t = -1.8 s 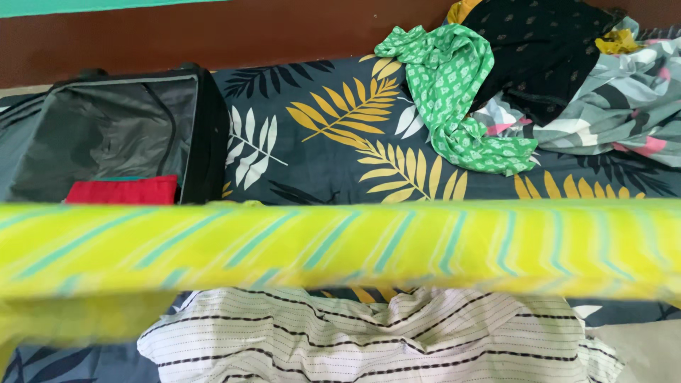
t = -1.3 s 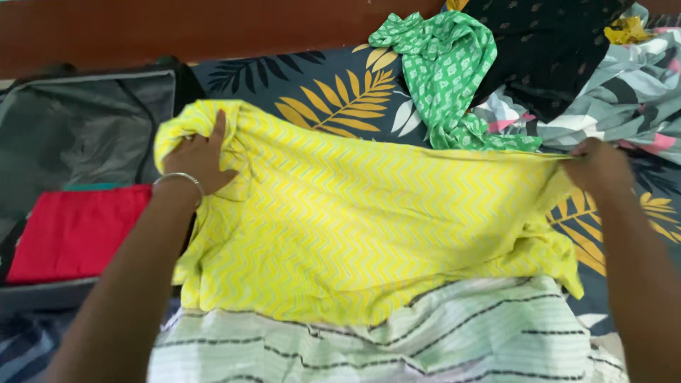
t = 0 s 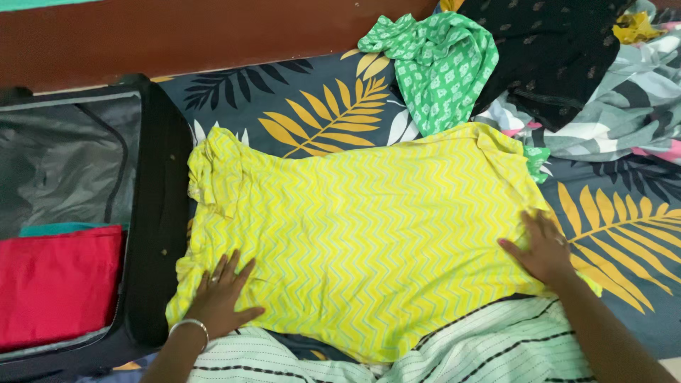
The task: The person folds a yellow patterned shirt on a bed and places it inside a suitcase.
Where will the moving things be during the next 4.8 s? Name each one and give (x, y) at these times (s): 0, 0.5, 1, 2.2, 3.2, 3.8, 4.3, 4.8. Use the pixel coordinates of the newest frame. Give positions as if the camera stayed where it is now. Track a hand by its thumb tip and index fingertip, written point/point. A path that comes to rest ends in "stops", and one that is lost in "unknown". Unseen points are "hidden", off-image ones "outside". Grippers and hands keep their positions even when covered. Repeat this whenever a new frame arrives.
yellow zigzag-patterned shirt: (364, 239) (363, 245) (377, 229) (380, 219) (376, 222) (383, 229) (388, 231) (386, 216)
left hand: (262, 310)/(252, 261) (225, 312)/(198, 303) (227, 313)/(203, 312) (248, 282)/(249, 272) (239, 293)/(221, 297) (211, 340)/(222, 315) (175, 344)/(184, 323) (191, 291)/(189, 285)
right hand: (499, 245)/(527, 213) (507, 263)/(539, 249) (598, 235)/(618, 233) (388, 269)/(387, 255) (514, 257)/(507, 249) (613, 293)/(612, 269) (654, 279)/(664, 276) (638, 228)/(632, 225)

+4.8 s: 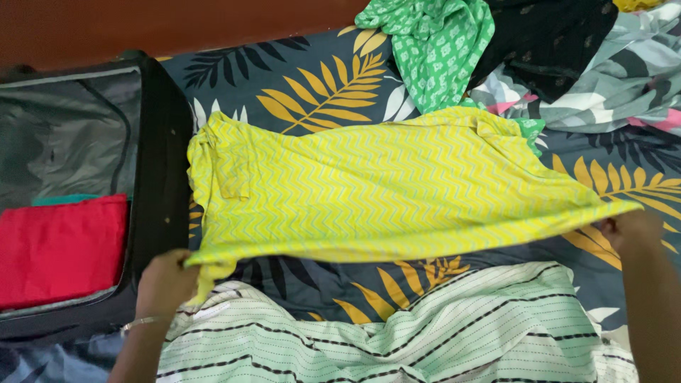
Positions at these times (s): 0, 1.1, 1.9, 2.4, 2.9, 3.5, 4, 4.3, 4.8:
yellow zigzag-patterned shirt: (378, 191) (366, 180) (373, 197) (371, 199) (371, 194) (371, 202) (366, 207) (375, 212) (369, 194)
left hand: (196, 265)/(194, 259) (223, 246)/(221, 235) (256, 272)/(252, 257) (303, 261)/(294, 226) (311, 268)/(304, 219) (289, 249)/(279, 221) (241, 311)/(248, 293) (219, 315)/(213, 295) (284, 255)/(287, 235)
right hand: (618, 198)/(613, 196) (536, 215)/(525, 194) (527, 210)/(527, 198) (498, 153)/(515, 130) (352, 263)/(336, 240) (467, 212)/(475, 187) (547, 268)/(531, 244) (583, 254)/(574, 239) (492, 227)/(487, 196)

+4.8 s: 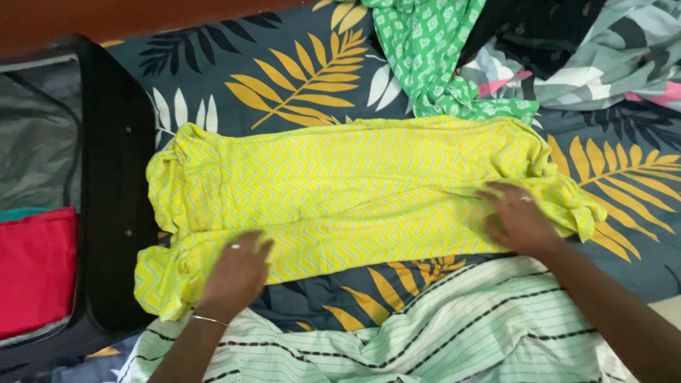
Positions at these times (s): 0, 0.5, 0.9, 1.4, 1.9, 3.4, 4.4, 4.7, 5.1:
yellow zigzag-patterned shirt: (356, 197) (362, 202) (369, 205) (363, 200) (362, 205) (356, 212) (358, 202) (366, 198) (362, 198)
left hand: (267, 267)/(270, 245) (253, 292)/(257, 288) (281, 293)/(275, 282) (373, 278)/(378, 243) (305, 290)/(306, 272) (283, 261)/(281, 270) (246, 244)/(242, 221) (249, 258)/(234, 224) (242, 239)/(238, 221)
right hand: (485, 226)/(479, 193) (550, 258)/(541, 244) (543, 247)/(544, 230) (575, 193)/(591, 179) (432, 246)/(418, 226) (186, 175)/(174, 170) (400, 227)/(405, 209) (422, 224)/(424, 214) (400, 241)/(410, 221)

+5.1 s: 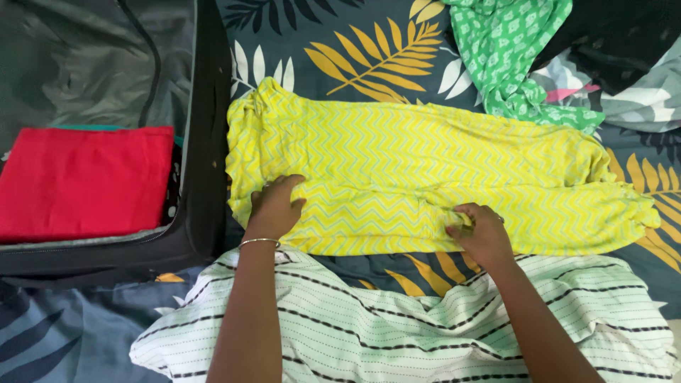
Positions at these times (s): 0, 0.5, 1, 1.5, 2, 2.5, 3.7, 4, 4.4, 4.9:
left hand: (302, 200)/(300, 182) (307, 189)/(299, 186) (298, 205)/(296, 188) (298, 194)/(294, 186) (295, 192)/(290, 184) (287, 187)/(282, 185) (289, 192)/(284, 188) (286, 191)/(277, 185) (276, 198)/(260, 200) (282, 177)/(270, 179)
right hand: (448, 227)/(459, 210) (432, 214)/(437, 198) (413, 242)/(423, 233) (442, 230)/(438, 200) (446, 248)/(445, 230) (494, 204)/(490, 195) (460, 196)/(467, 181) (447, 203)/(470, 173) (443, 210)/(468, 171) (443, 211)/(468, 172)

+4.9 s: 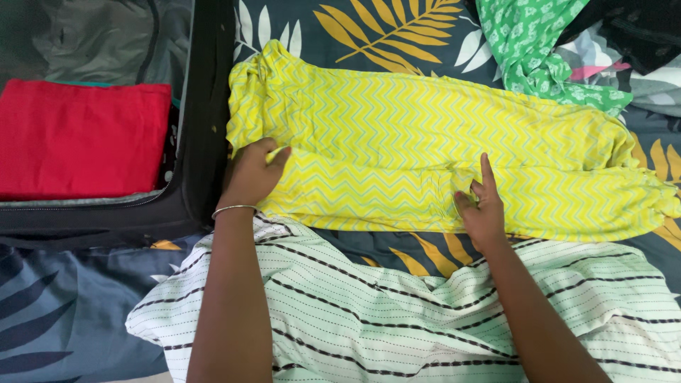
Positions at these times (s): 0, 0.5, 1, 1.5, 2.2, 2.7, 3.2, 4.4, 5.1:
yellow zigzag-patterned shirt: (436, 156) (432, 157) (437, 156) (438, 154) (440, 155) (436, 155) (437, 154) (433, 168) (412, 166)
left hand: (290, 154)/(278, 156) (276, 175)/(263, 163) (270, 145)/(266, 153) (297, 180)/(303, 165) (327, 185)/(329, 170) (348, 212)/(344, 173) (349, 202)/(354, 184) (359, 156)/(360, 144) (330, 85)/(328, 83)
right hand: (456, 196)/(485, 155) (454, 194)/(485, 156) (457, 193)/(486, 157) (452, 192)/(480, 156) (401, 190)/(408, 163) (414, 202)/(428, 169) (449, 187)/(444, 170) (448, 153)/(454, 125) (461, 109)/(466, 104)

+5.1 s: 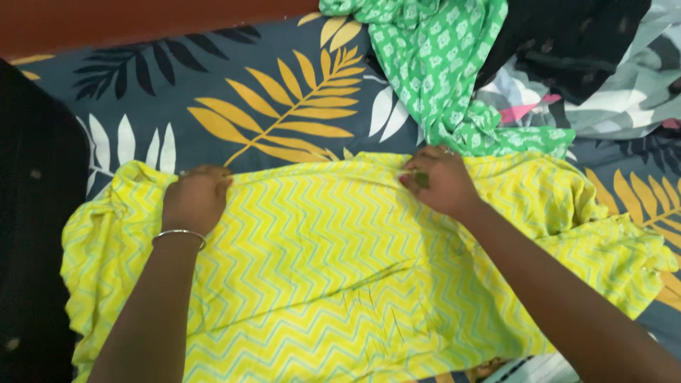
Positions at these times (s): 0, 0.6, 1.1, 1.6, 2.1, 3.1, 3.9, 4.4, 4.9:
yellow zigzag-patterned shirt: (356, 264) (355, 264) (353, 263) (379, 282) (371, 280) (383, 287) (389, 293) (379, 283) (378, 280)
left hand: (228, 178)/(227, 174) (211, 164)/(204, 166) (203, 169)/(179, 172) (162, 249)/(177, 231) (157, 288)/(150, 260) (110, 344)/(132, 310) (291, 317)/(287, 314) (311, 327)/(305, 283) (309, 325)/(306, 280)
right hand: (403, 179)/(408, 172) (405, 171)/(417, 152) (516, 182)/(519, 158) (608, 172)/(606, 155) (605, 166)/(587, 167) (620, 244)/(617, 222) (367, 379)/(342, 334) (510, 250)/(512, 229) (597, 214)/(638, 191)

